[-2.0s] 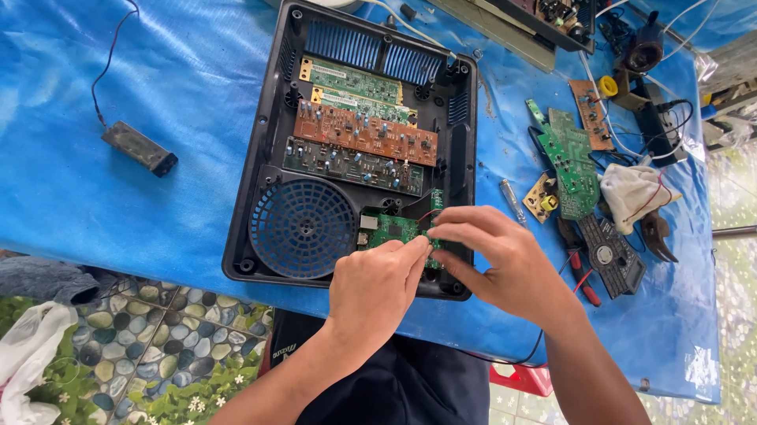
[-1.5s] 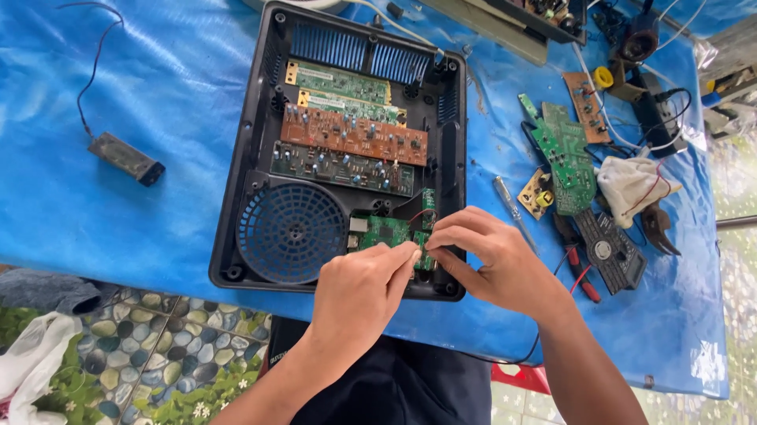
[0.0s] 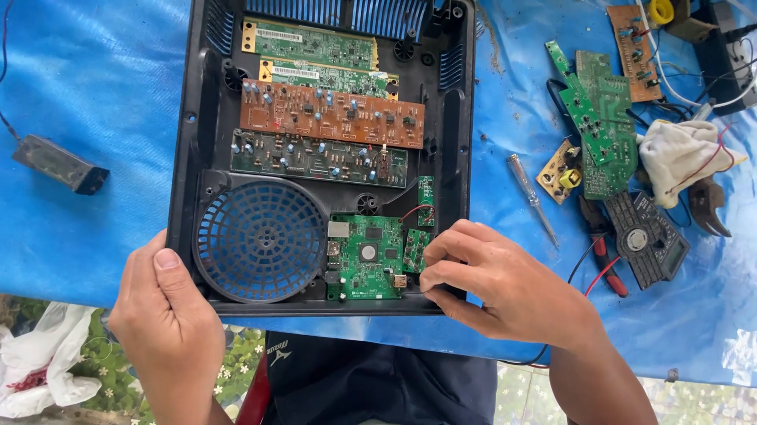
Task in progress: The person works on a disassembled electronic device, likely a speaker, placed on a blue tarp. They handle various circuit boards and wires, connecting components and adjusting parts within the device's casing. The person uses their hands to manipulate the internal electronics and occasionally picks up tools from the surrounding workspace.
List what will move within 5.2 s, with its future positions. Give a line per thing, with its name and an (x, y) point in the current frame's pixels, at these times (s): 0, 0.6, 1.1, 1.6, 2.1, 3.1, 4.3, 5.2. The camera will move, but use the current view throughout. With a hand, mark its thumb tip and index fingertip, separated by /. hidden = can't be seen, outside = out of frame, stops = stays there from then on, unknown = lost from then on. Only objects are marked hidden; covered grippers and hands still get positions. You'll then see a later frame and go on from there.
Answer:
right hand: (425, 288)/(432, 292) (422, 298)/(419, 294) (419, 287)/(428, 292) (415, 285)/(430, 292) (408, 300)/(417, 299) (431, 259)/(426, 244) (439, 241)/(437, 225) (426, 223)/(432, 202)

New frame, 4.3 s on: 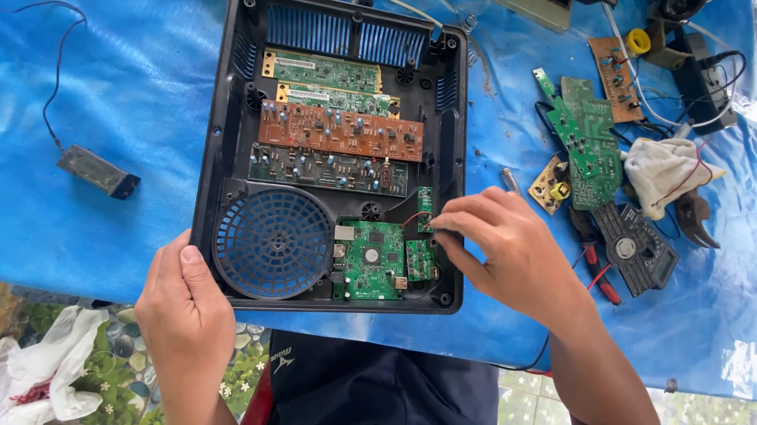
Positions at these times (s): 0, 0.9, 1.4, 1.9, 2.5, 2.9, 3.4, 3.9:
right hand: (437, 240)/(435, 226) (426, 228)/(431, 208) (424, 229)/(433, 214) (427, 231)/(430, 209) (434, 289)/(432, 284) (423, 301)/(426, 296) (414, 287)/(424, 283) (409, 278)/(420, 277)

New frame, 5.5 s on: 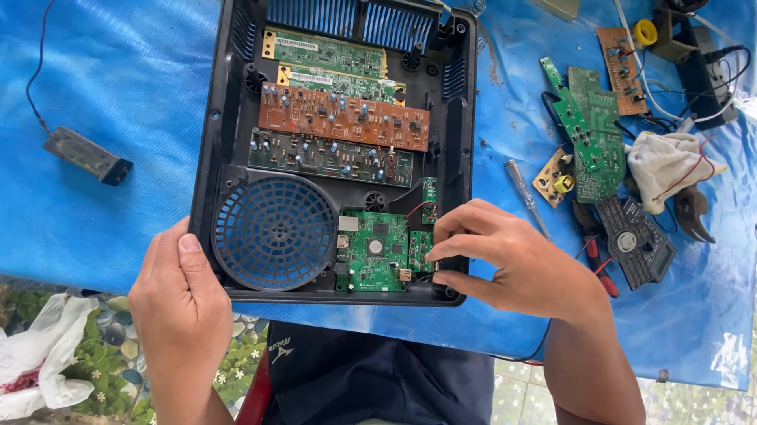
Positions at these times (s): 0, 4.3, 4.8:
large notched green and brown circuit board: (597, 136) (630, 140) (702, 138)
right hand: (437, 278)/(430, 265) (653, 125)/(650, 126) outside

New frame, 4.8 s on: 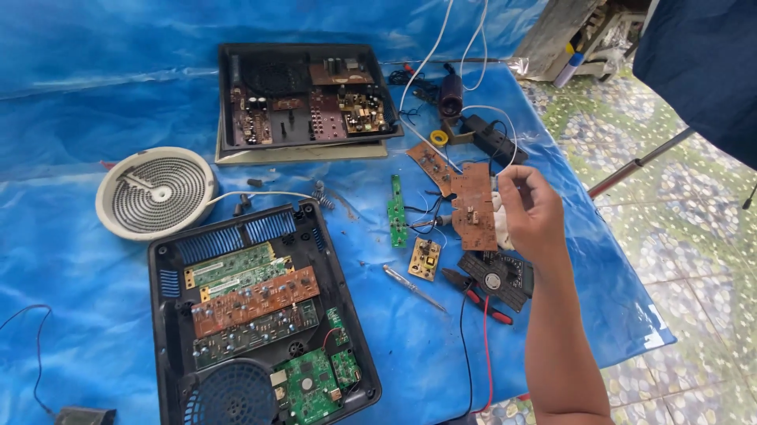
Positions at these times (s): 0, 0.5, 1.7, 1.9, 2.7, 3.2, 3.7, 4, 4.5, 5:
short thin wire: hidden (370, 294) (355, 415) (349, 413) hidden hidden hidden hidden hidden hidden
right hand: (506, 181)/(499, 181) (391, 311)/(383, 321) (367, 409)/(366, 411) (356, 408)/(354, 408) (299, 304)/(289, 273) (304, 299)/(288, 273) (291, 276)/(281, 264) (288, 274)/(284, 265) (284, 278)/(278, 270) (282, 280)/(278, 273)

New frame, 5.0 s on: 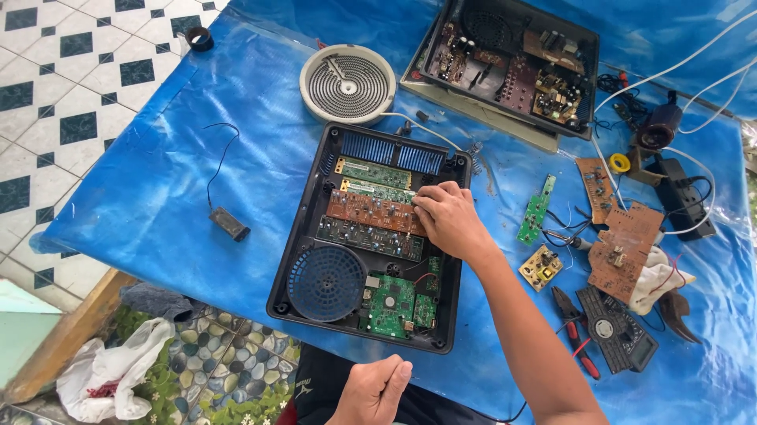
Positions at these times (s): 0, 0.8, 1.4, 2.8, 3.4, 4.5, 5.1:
left hand: (408, 365)/(392, 392) (408, 367)/(386, 395) (403, 368)/(384, 398) (399, 367)/(381, 398) (403, 371)/(387, 399) (402, 371)/(386, 401) (392, 350)/(395, 366)
right hand: (417, 211)/(413, 203) (398, 190)/(396, 182) (395, 184)/(396, 181) (399, 193)/(404, 185) (389, 248)/(389, 229) (387, 231)/(383, 216) (398, 330)/(369, 316)

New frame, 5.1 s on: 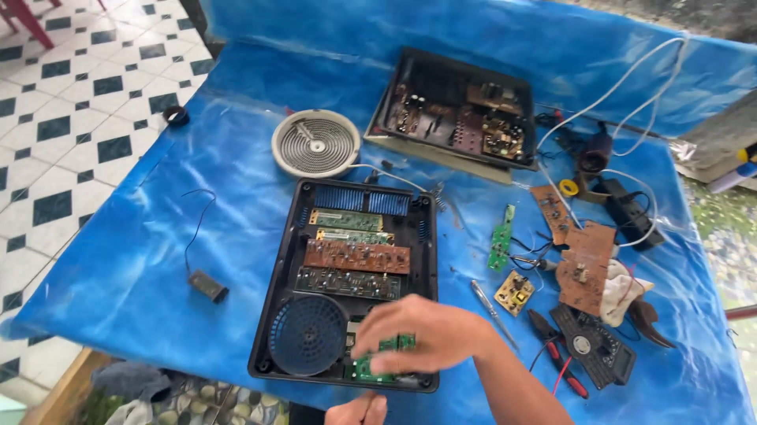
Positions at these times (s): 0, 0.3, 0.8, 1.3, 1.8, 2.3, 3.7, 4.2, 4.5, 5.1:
short thin wire: hidden hidden hidden (441, 287) (403, 327) (404, 320) (396, 330) (406, 315) (393, 327) (384, 321)
right hand: (378, 367)/(351, 358) (394, 380)/(377, 374) (397, 358)/(396, 361) (454, 294)/(441, 285) (417, 329)/(412, 323) (424, 311)/(420, 305) (408, 335)/(403, 330) (424, 307)/(420, 305) (401, 328)/(398, 322) (396, 323)/(392, 316)

